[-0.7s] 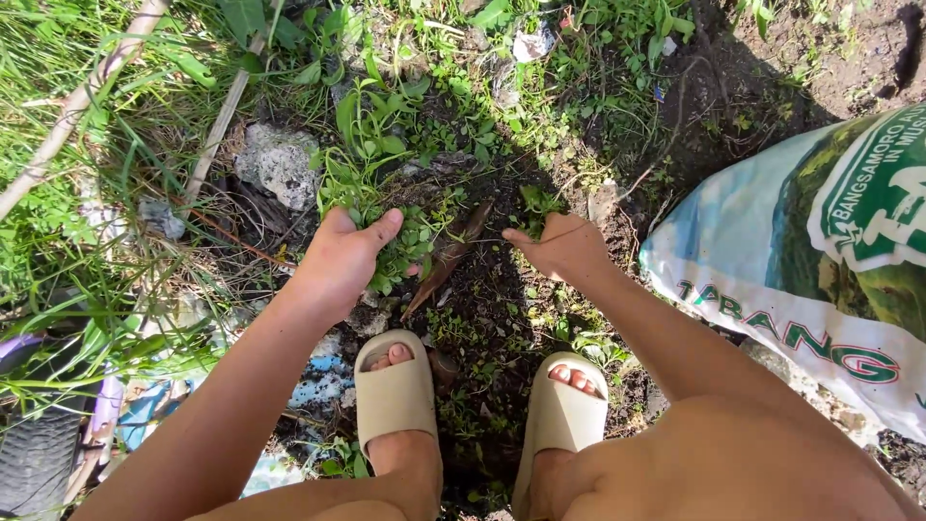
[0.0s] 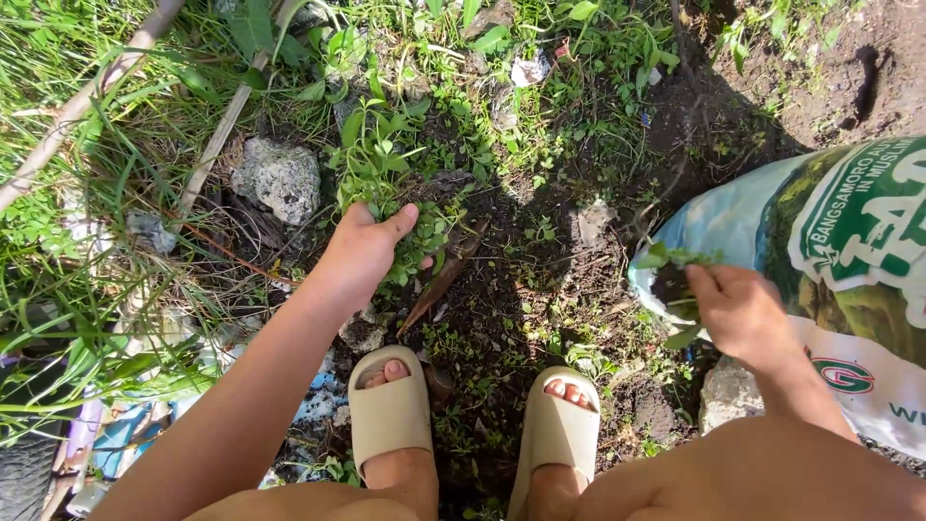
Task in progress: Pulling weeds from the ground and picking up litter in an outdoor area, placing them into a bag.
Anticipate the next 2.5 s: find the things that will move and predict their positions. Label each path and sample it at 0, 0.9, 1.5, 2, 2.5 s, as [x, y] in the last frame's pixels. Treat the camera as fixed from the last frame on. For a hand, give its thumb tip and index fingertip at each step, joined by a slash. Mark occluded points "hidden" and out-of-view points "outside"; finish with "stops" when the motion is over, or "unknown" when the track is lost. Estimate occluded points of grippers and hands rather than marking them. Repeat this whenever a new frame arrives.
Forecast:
bunch of leafy weeds: [394, 224] [367, 211] [311, 169] [176, 160] [228, 173]
small weed clump with soil: [671, 282] [359, 132] hidden hidden hidden
broad-leaved green weed: hidden hidden hidden [400, 146] [406, 173]
left hand: [412, 208]/[416, 214] [350, 184]/[372, 185] [336, 163]/[355, 161] [213, 184]/[204, 158] [253, 192]/[242, 172]
right hand: [692, 276]/[695, 282] [386, 140]/[406, 148] [349, 218]/[341, 176] [446, 83]/[444, 57] [433, 206]/[438, 188]

